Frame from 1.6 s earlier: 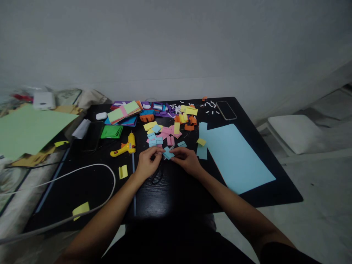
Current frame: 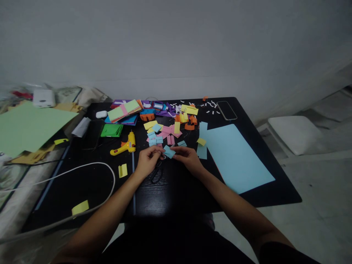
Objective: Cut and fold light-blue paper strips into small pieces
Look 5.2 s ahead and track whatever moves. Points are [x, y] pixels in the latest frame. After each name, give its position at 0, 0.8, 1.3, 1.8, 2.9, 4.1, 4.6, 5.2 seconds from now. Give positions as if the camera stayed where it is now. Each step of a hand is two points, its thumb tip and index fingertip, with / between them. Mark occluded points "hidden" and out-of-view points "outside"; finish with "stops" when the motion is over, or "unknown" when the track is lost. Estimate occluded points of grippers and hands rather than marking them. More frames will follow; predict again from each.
small light-blue folded paper piece: [169, 152] [169, 153] [169, 154] [169, 156] [168, 158] [169, 160] [168, 160] [171, 164]
left hand: [162, 151]/[164, 152] [162, 154]/[168, 154] [164, 154]/[168, 156] [167, 154]/[166, 154] [166, 156]/[166, 154] [168, 156]/[168, 155] [167, 155]/[167, 155] [169, 158]/[171, 159]
right hand: [172, 157]/[170, 149] [171, 156]/[170, 150] [171, 156]/[170, 151] [169, 159]/[169, 151] [169, 157]/[170, 155] stops

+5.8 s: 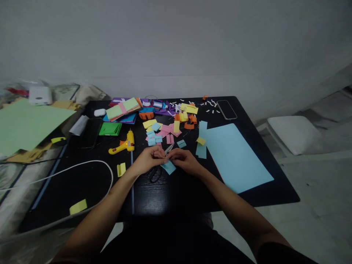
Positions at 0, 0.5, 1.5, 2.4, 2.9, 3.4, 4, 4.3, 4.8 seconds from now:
small light-blue folded paper piece: [168, 166] [168, 166] [167, 165] [164, 185] [166, 172] [169, 163] [168, 164] [168, 158] [168, 158]
left hand: [169, 162]/[164, 158] [167, 161]/[165, 158] [167, 163]/[165, 163] [165, 181]/[167, 182] [164, 159]/[168, 160] [167, 163]/[166, 162] [168, 163]/[165, 163] [168, 158]/[166, 155] [168, 156]/[165, 155]
right hand: [171, 162]/[167, 160] [167, 166]/[167, 160] [167, 165]/[167, 160] [166, 189]/[167, 185] [166, 175]/[170, 172] [171, 164]/[170, 162] [171, 165]/[171, 163] [169, 160]/[172, 154] [171, 157]/[172, 153]

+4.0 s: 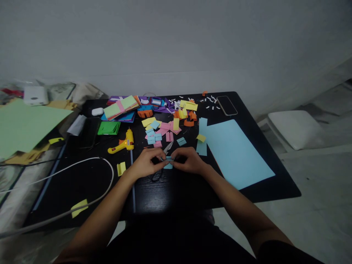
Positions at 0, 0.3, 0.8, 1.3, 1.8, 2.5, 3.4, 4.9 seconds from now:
small light-blue folded paper piece: [168, 162] [168, 156] [168, 156] [167, 156] [165, 155] [168, 151] stops
left hand: [168, 162]/[165, 161] [168, 156]/[166, 153] [168, 154]/[165, 153] [168, 155]/[164, 154] [167, 153]/[161, 153] [162, 152]/[167, 153] [170, 153]/[164, 157] [164, 149]/[163, 148]
right hand: [171, 163]/[171, 161] [169, 158]/[172, 152] [171, 155]/[171, 151] [171, 158]/[171, 151] [172, 158]/[172, 150] [174, 146]/[171, 147] [169, 153]/[171, 155] [170, 151]/[173, 155]

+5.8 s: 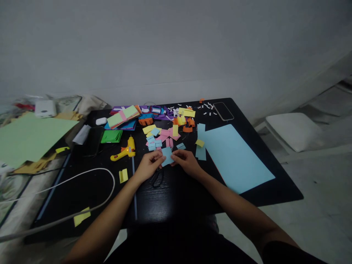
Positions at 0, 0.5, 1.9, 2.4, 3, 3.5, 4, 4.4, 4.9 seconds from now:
small light-blue folded paper piece: [167, 156] [168, 160] [169, 158] [170, 159] stops
left hand: [168, 158]/[165, 163] [167, 157]/[163, 159] [165, 157]/[166, 149] [164, 160]/[167, 157] [166, 162]/[168, 160] [165, 162]/[171, 160] [167, 160]/[171, 158] stops
right hand: [170, 157]/[170, 157] [169, 157]/[169, 157] [170, 157]/[174, 150] stops

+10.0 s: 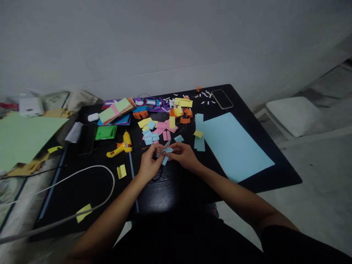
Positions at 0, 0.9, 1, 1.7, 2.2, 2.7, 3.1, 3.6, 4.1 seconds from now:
small light-blue folded paper piece: [166, 155] [166, 156] [166, 156] [166, 151] stops
right hand: [165, 155]/[168, 150] [168, 153]/[166, 149] [168, 153]/[166, 150] [172, 150]/[170, 150] [170, 150]/[169, 147] stops

